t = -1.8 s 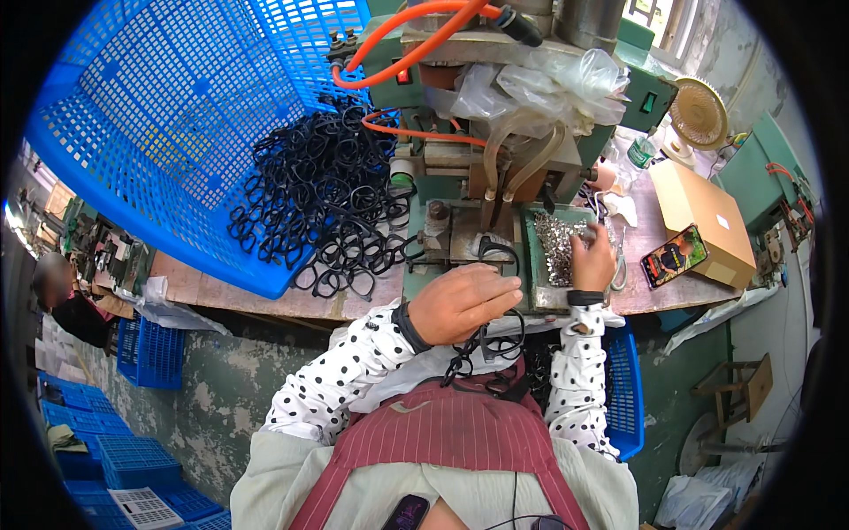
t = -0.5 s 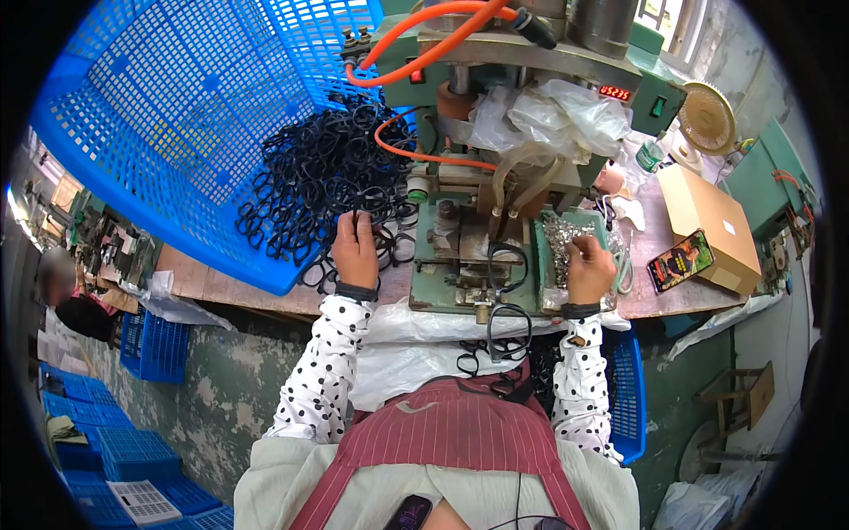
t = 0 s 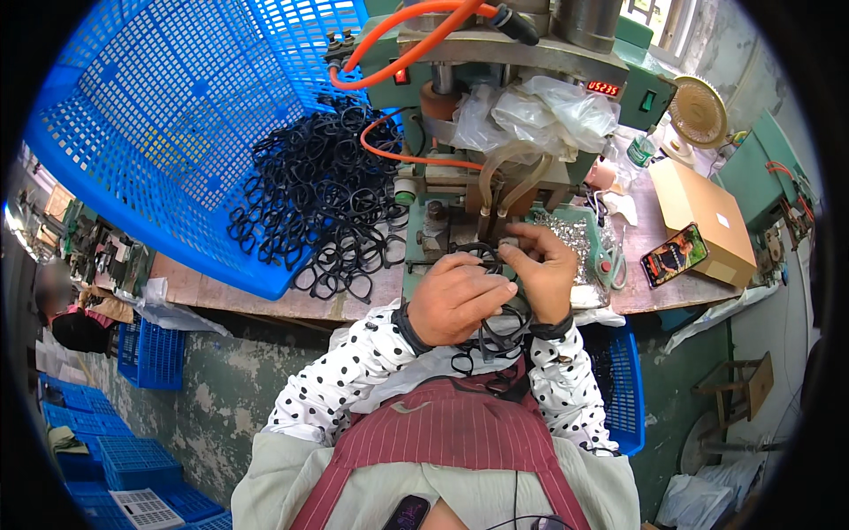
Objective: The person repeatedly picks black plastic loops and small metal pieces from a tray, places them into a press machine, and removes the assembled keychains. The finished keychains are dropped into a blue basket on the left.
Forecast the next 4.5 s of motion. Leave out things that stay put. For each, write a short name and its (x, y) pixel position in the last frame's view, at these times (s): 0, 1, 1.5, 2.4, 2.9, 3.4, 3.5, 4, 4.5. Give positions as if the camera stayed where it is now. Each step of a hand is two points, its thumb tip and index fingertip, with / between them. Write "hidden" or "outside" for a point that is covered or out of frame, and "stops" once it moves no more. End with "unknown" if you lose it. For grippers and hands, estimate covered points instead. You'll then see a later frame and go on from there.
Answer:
black plastic eyeglass frame: hidden hidden hidden (412, 262) (407, 185) (431, 207) (472, 273) (502, 299) (501, 300)
left hand: (491, 304)/(513, 287) (491, 316)/(519, 303) (355, 291)/(363, 282) (413, 266)/(410, 256) (408, 190)/(407, 180) (419, 213)/(421, 193) (461, 286)/(486, 265) (488, 308)/(516, 296) (346, 213)/(335, 224)
right hand: (503, 252)/(510, 229) (563, 248)/(570, 247) (578, 243)/(581, 237) (580, 238)/(581, 235) (494, 239)/(510, 228) (488, 229)/(509, 218) (491, 232)/(512, 213) (569, 262)/(580, 265) (580, 250)/(582, 249)

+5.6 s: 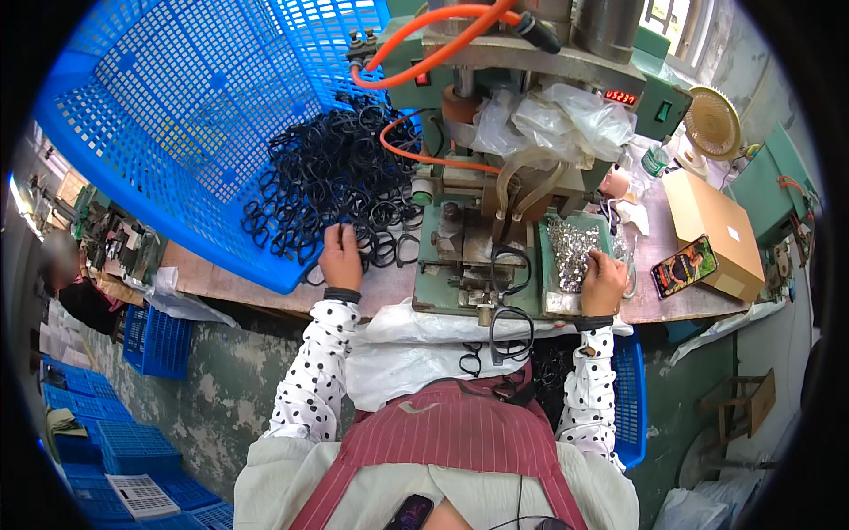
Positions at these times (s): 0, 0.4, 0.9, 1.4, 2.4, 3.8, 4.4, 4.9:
black plastic eyeglass frame: (345, 225) (502, 293) (434, 225) (511, 310) (517, 302) hidden hidden hidden
black plastic eyeglass frame: hidden hidden hidden hidden hidden (435, 261) (509, 308) (511, 301)
left hand: (349, 229)/(350, 231) (502, 311)/(526, 294) (437, 227)/(442, 203) (503, 321)/(531, 306) (419, 269)/(428, 258) (414, 233)/(413, 212) (496, 315)/(525, 300) (500, 314)/(527, 301)
right hand: (590, 259)/(592, 255) (581, 253)/(585, 246) (508, 244)/(534, 221) (530, 241)/(554, 213) (590, 250)/(593, 244) (502, 241)/(530, 212) (543, 231)/(561, 209) (584, 265)/(592, 266)

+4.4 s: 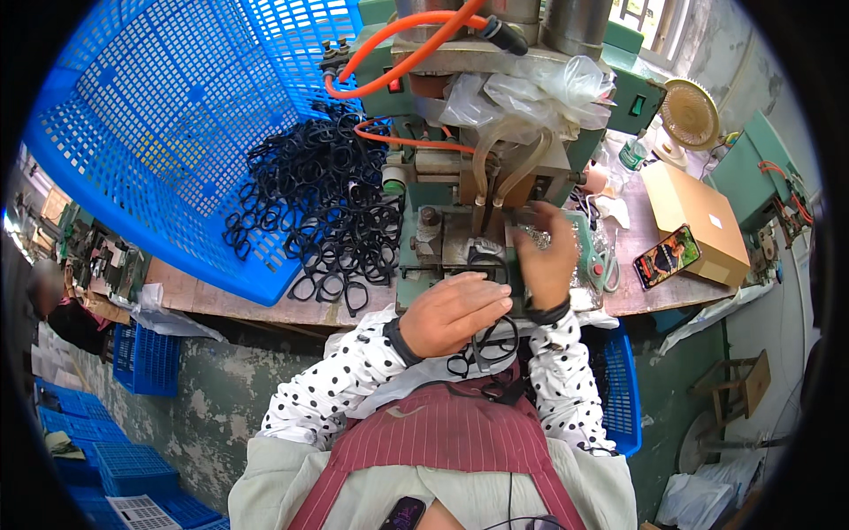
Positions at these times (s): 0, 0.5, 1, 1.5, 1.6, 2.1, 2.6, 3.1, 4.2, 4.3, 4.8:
black plastic eyeglass frame: hidden hidden hidden hidden hidden (331, 240) (407, 227) (418, 218) (493, 300) stops
left hand: (479, 315)/(506, 299) (483, 314)/(509, 300) (348, 201)/(339, 213) (309, 216)/(320, 221) (318, 241)/(331, 253) (332, 241)/(337, 251) (401, 233)/(402, 218) (419, 217)/(422, 202) (485, 337)/(505, 309) (458, 316)/(456, 284) (352, 224)/(354, 233)
right hand: (522, 231)/(539, 208) (565, 262)/(574, 262) (566, 254)/(569, 255) (582, 254)/(581, 249) (585, 252)/(586, 247) (583, 250)/(584, 246) (505, 252)/(505, 237) (485, 240)/(511, 216) (570, 254)/(575, 257) (573, 254)/(577, 257) (574, 253)/(576, 247)

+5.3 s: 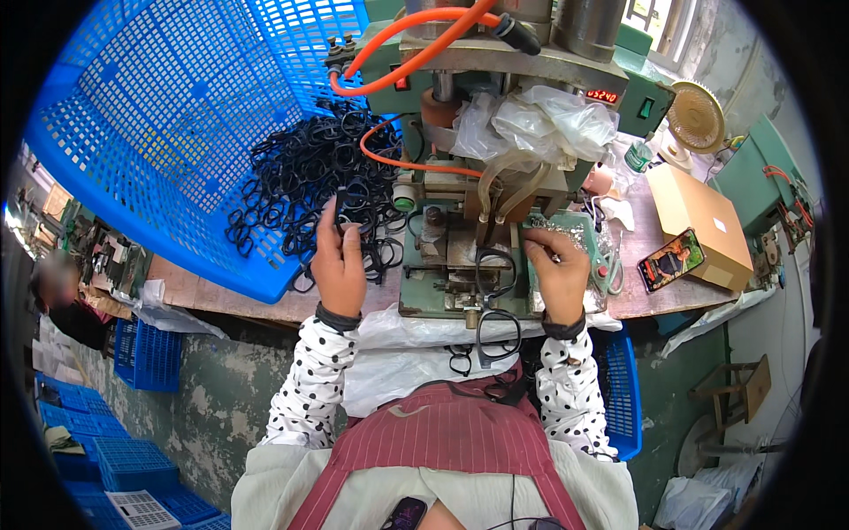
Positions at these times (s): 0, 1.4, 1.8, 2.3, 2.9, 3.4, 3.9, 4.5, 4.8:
black plastic eyeglass frame: (345, 212) (465, 300) (498, 307) (496, 310) (496, 310) (496, 310) hidden hidden hidden
black plastic eyeglass frame: hidden hidden hidden hidden (359, 222) (494, 289) (499, 324) (500, 304) (500, 305)
left hand: (352, 232)/(331, 201) (464, 299)/(484, 276) (483, 316)/(514, 302) (423, 248)/(417, 227) (366, 228)/(362, 222) (497, 307)/(512, 283) (491, 334)/(519, 318) (493, 323)/(520, 308) (413, 276)/(415, 258)
right hand: (530, 246)/(529, 234) (492, 239)/(514, 221) (557, 256)/(570, 247) (571, 248)/(574, 247) (564, 249)/(563, 242) (499, 256)/(516, 229) (501, 239)/(526, 207) (560, 247)/(567, 246) (571, 244)/(574, 245)

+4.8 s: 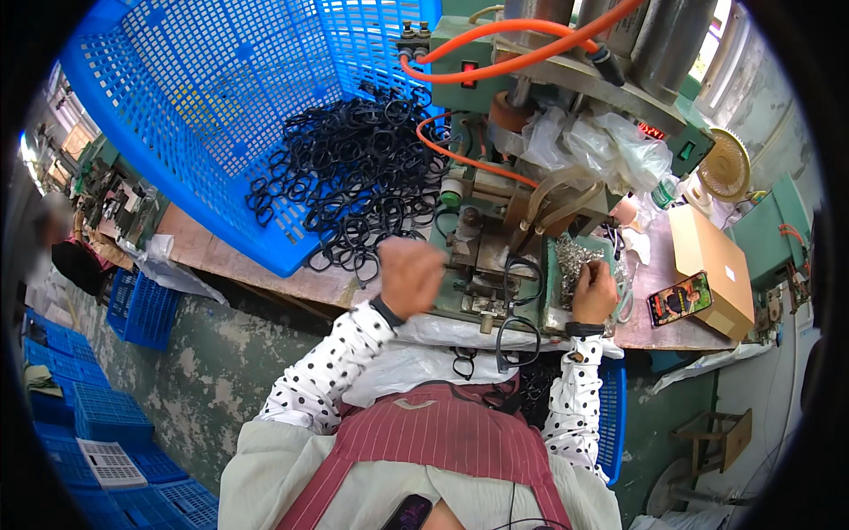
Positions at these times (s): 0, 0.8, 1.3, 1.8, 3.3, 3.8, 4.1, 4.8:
black plastic eyeglass frame: hidden (457, 263) (515, 318) (468, 233) (520, 313) (520, 313) (520, 313) hidden
black plastic eyeglass frame: hidden hidden hidden hidden hidden (442, 246) (517, 298) (452, 171)
left hand: (436, 271)/(442, 254) (448, 261)/(456, 252) (510, 335)/(529, 324) (470, 239)/(486, 218) (364, 260)/(369, 256) (451, 275)/(471, 265) (508, 313)/(534, 303) (453, 189)/(460, 174)
right hand: (588, 266)/(591, 268) (573, 260)/(573, 250) (522, 252)/(541, 229) (519, 251)/(552, 228) (593, 269)/(596, 259) (601, 268)/(604, 267) (588, 266)/(587, 260) (511, 249)/(542, 236)

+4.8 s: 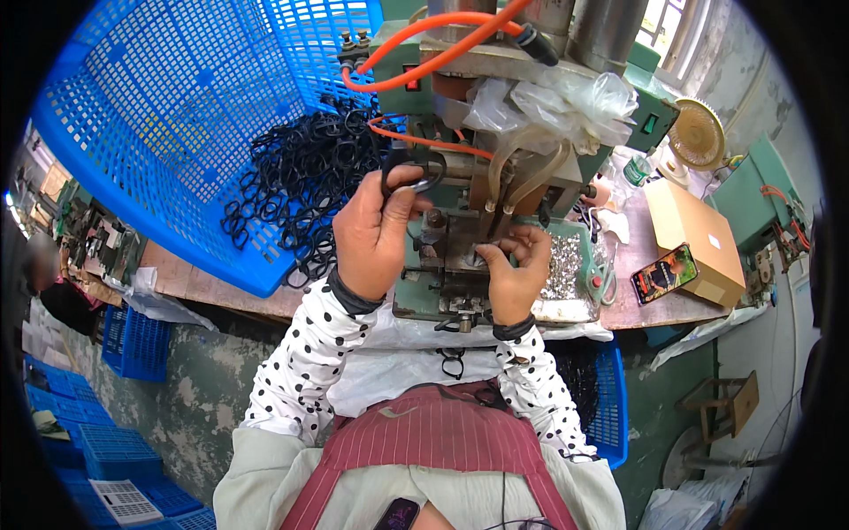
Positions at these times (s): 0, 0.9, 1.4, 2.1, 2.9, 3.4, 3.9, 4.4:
black plastic eyeglass frame: (410, 175) (495, 309) (495, 308) (495, 308) hidden hidden hidden hidden
black plastic eyeglass frame: hidden hidden hidden (358, 232) (493, 354) (401, 178) (496, 307) (496, 308)
left hand: (407, 193)/(414, 178) (478, 322)/(514, 307) (440, 301)/(438, 279) (364, 232)/(354, 240) (481, 356)/(501, 349) (396, 188)/(407, 178) (486, 323)/(513, 308) (495, 325)/(518, 306)
right hand: (481, 245)/(511, 228) (574, 277)/(584, 269) (570, 264)/(573, 263) (569, 259)/(571, 255) (493, 254)/(515, 237) (479, 244)/(517, 218) (566, 243)/(579, 233) (571, 261)/(575, 260)

